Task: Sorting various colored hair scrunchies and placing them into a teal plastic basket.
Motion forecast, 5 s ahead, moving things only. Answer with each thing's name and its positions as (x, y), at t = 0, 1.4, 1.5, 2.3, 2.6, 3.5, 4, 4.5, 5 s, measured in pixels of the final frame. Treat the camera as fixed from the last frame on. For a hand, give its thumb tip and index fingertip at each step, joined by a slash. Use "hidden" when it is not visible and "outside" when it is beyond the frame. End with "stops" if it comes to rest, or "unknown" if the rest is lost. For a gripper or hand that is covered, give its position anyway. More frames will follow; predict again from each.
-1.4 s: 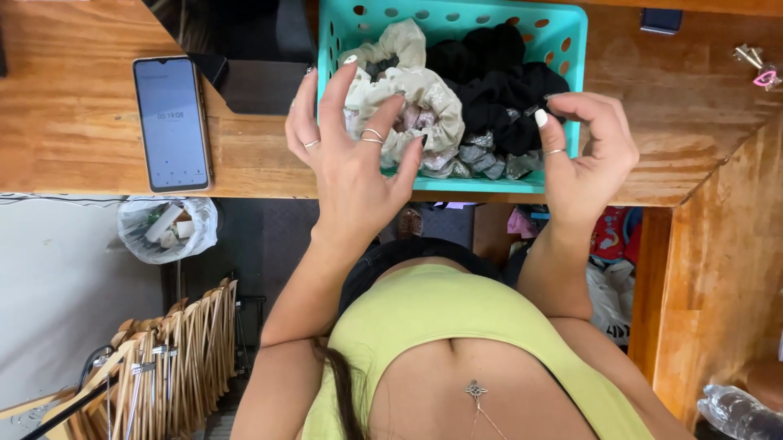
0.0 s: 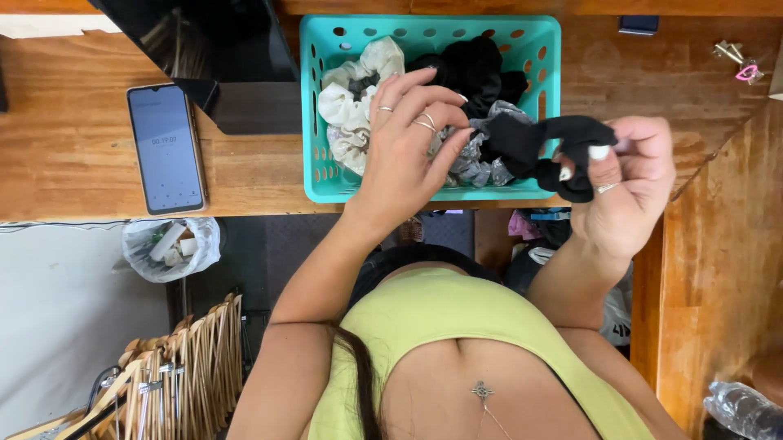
black scrunchie: (551, 149) (596, 85) stops
cream patterned scrunchie: (351, 147) (462, 129) (461, 128) (651, 84) (591, 114) (575, 146) stops
pale pink scrunchie: hidden hidden hidden (425, 144) (422, 145) (464, 177) (620, 105) (676, 98) (653, 117)
left hand: (467, 127)/(463, 128) (433, 144)/(454, 123) (457, 184)/(462, 120) (446, 163)/(405, 147) (417, 159)/(401, 157) (436, 173)/(424, 143) (474, 178)/(454, 119) (471, 147)/(448, 140) (451, 136)/(459, 124)
right hand: (600, 143)/(610, 140) (478, 170)/(522, 66) (473, 155)/(501, 75) (662, 106)/(700, 103) (606, 116)/(625, 102) (493, 166)/(510, 127) (657, 115)/(695, 109) (704, 102)/(720, 92) (575, 116)/(607, 63)

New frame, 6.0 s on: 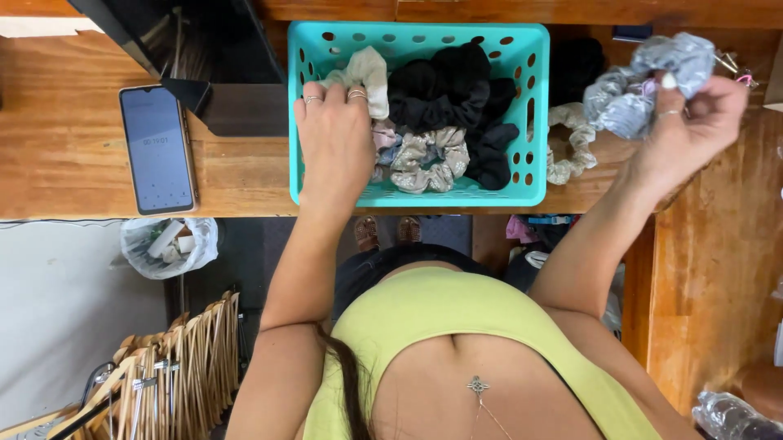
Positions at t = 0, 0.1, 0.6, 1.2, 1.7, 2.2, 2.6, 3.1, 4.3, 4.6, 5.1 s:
grey patterned scrunchie: (646, 83) (618, 71) (562, 55) stops
large white scrunchie: (363, 77) (365, 76) (425, 111) (472, 146) (626, 77) (580, 102) stops
beige patterned scrunchie: (429, 159) (429, 159) (429, 159) (438, 157) (442, 155) (445, 131) (446, 145) (551, 123) (571, 158) (577, 169) (577, 169)
black scrunchie: (434, 98) (434, 98) (434, 98) (434, 98) (434, 98) (434, 98) (434, 98) (432, 112) (438, 115) (449, 145) (589, 130)
pink patterned scrunchie: (383, 134) (383, 134) (383, 134) (383, 134) (383, 134) (383, 134) (383, 134) (383, 134) (383, 134) (383, 134) (370, 113)
left hand: (344, 125)/(355, 111) (346, 116)/(354, 99) (389, 114)/(401, 102) (417, 132)/(429, 129) (426, 155)/(401, 139) (421, 138)/(405, 141) (401, 142)/(382, 149) (448, 131)/(446, 117) (428, 122)/(437, 120) (426, 135)/(436, 131) (379, 127)/(365, 93)
right hand: (664, 77)/(692, 81) (637, 63)/(658, 63) (608, 68)/(620, 44) (548, 127)/(590, 89) (666, 70)/(678, 48) (534, 119)/(594, 55) (494, 141)/(521, 92) (592, 124)/(633, 105) (577, 106)/(617, 71) (498, 133)/(521, 88) (685, 99)/(700, 93)

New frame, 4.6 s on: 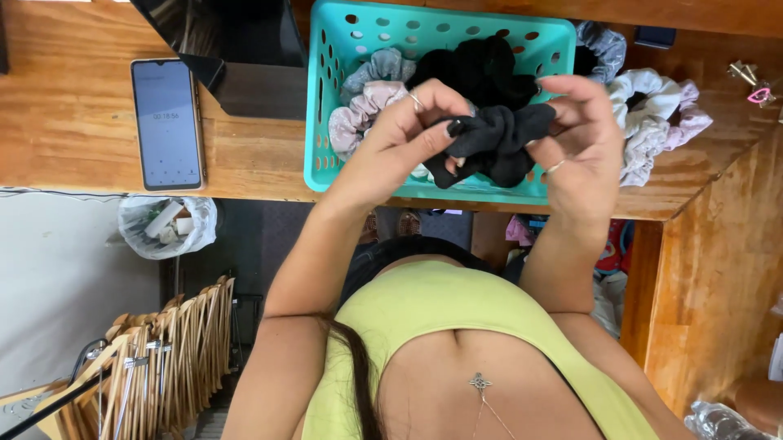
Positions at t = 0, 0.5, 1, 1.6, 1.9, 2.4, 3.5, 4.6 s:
black scrunchie: (489, 137) (632, 132) (607, 139) stops
pink patterned scrunchie: (360, 116) (391, 103) (414, 77) (475, 120) (477, 111) (628, 92) (593, 98) hidden
light blue floral scrunchie: hidden (436, 127) (436, 127) (438, 125) (439, 125) (441, 124) (462, 144) (593, 131)
light pink scrunchie: hidden hidden hidden hidden hidden hidden (340, 135) (427, 120)
left hand: (456, 127)/(465, 124) (398, 118)/(388, 82) (393, 117)/(399, 94) (422, 126)/(414, 100) (431, 116)/(408, 79) (410, 138)/(407, 98) (425, 127)/(427, 112) (402, 105)/(394, 106)
right hand: (523, 131)/(551, 87) (714, 108)/(731, 104) (648, 106)/(685, 80) (533, 123)/(561, 93) (546, 115)/(570, 92) (662, 110)/(706, 94) (505, 120)/(499, 102) (659, 98)/(686, 78)

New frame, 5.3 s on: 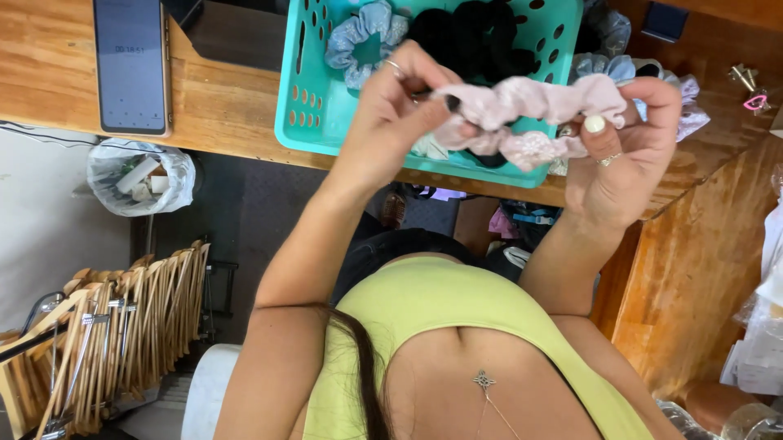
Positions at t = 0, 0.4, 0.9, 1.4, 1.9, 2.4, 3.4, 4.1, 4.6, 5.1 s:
light pink scrunchie: (529, 119) (698, 97) (666, 103) (666, 103) (666, 103) (666, 103) hidden hidden hidden hidden
large black scrunchie: (489, 39) (489, 39) (489, 39) (489, 39) (477, 99) (681, 105) (636, 105) stops
charcoal black scrunchie: (481, 129) (481, 129) (481, 129) (481, 129) (481, 129) (481, 129) (459, 117) (366, 99) (445, 105) (701, 92)
small white scrunchie: (431, 147) (431, 147) (431, 147) (431, 147) (431, 147) (431, 147) (431, 147) (431, 147) (431, 147) (434, 130)
left hand: (454, 103)/(446, 93) (426, 94)/(419, 53) (418, 99)/(413, 68) (433, 119)/(427, 59) (414, 91)/(404, 88) (414, 134)/(418, 80) (426, 130)/(418, 81) (435, 92)/(445, 66) (429, 101)/(424, 67) (384, 131)/(406, 140)
right hand: (591, 121)/(629, 93) (739, 88)/(754, 90) (679, 71)/(666, 65) (491, 105)/(496, 69) (550, 111)/(574, 106) (704, 107)/(711, 110) (496, 121)/(493, 107) (473, 138)/(511, 71) (568, 121)/(600, 107) (732, 151)/(751, 158)

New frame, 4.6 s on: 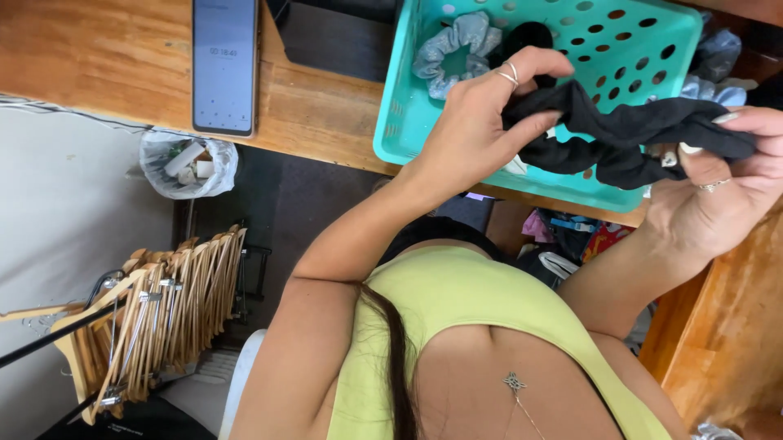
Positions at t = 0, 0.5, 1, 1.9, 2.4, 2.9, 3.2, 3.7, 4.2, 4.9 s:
charcoal black scrunchie: (624, 132) outside outside (770, 105) stops
small white scrunchie: (516, 164) (525, 136) (516, 132) (552, 110) (591, 116) (752, 123) outside outside stops
blue floral scrunchie: (456, 53) (456, 53) (456, 53) (456, 53) (456, 53) (469, 44) (452, 43) (571, 110) (595, 137) (705, 176)
black scrunchie with tag: (524, 44) (524, 44) (524, 44) (524, 44) (524, 44) (524, 44) (524, 44) (524, 44) (524, 44) (517, 67)
left hand: (554, 114)/(560, 80) (468, 134)/(488, 144) (461, 138)/(471, 144) (527, 114)/(524, 119) (533, 118)/(528, 99) (452, 114)/(445, 95) (436, 116)/(437, 107) (539, 120)/(542, 103) (526, 115)/(524, 101) (476, 111)/(473, 114)
right hand: (691, 138)/(733, 126) outside (741, 127)/outside (573, 177)/(624, 92) (615, 135)/(630, 110) outside outside (589, 153)/(678, 56) (681, 159)/(723, 128) unknown

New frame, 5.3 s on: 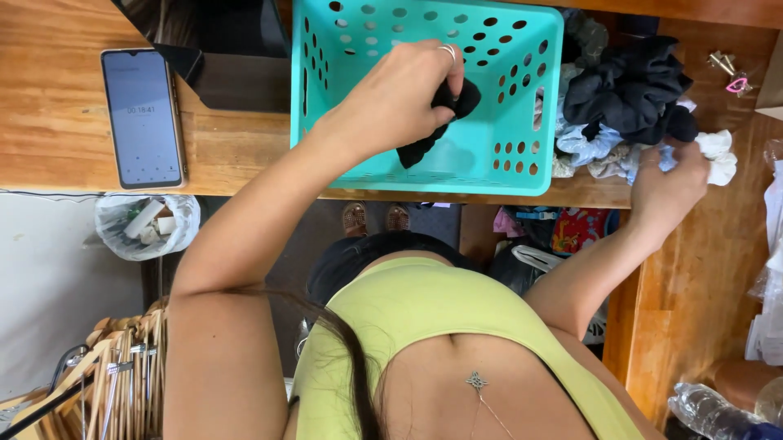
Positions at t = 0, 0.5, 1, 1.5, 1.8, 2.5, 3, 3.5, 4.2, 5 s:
light blue floral scrunchie: (586, 138) (586, 138) (586, 138) (586, 138) (586, 138) (586, 138) (586, 138) (586, 138) (576, 112) (504, 115)
charcoal black scrunchie: (624, 88) (624, 88) (624, 88) (624, 88) (624, 88) (624, 88) (647, 102) (510, 141) (393, 108) (356, 77)
black scrunchie with tag: (440, 120) (480, 130) (480, 121) (514, 147) (653, 155) (696, 113) stops
left hand: (437, 114)/(446, 97) (447, 113)/(460, 97) (406, 108)/(409, 88) (477, 171)/(505, 104) (469, 152)/(483, 122) (454, 157)/(456, 134) (474, 171)/(480, 109) (462, 153)/(466, 125) (359, 95)/(398, 94) (477, 139)/(491, 92)
right hand: (657, 153)/(668, 141) (489, 147)/(524, 86) (583, 125)/(582, 86) (557, 151)/(566, 133) (680, 143)/(718, 134) (701, 135)/(718, 103) (663, 119)/(658, 106) (588, 128)/(592, 123) (586, 126)/(592, 93) (559, 112)/(570, 110)

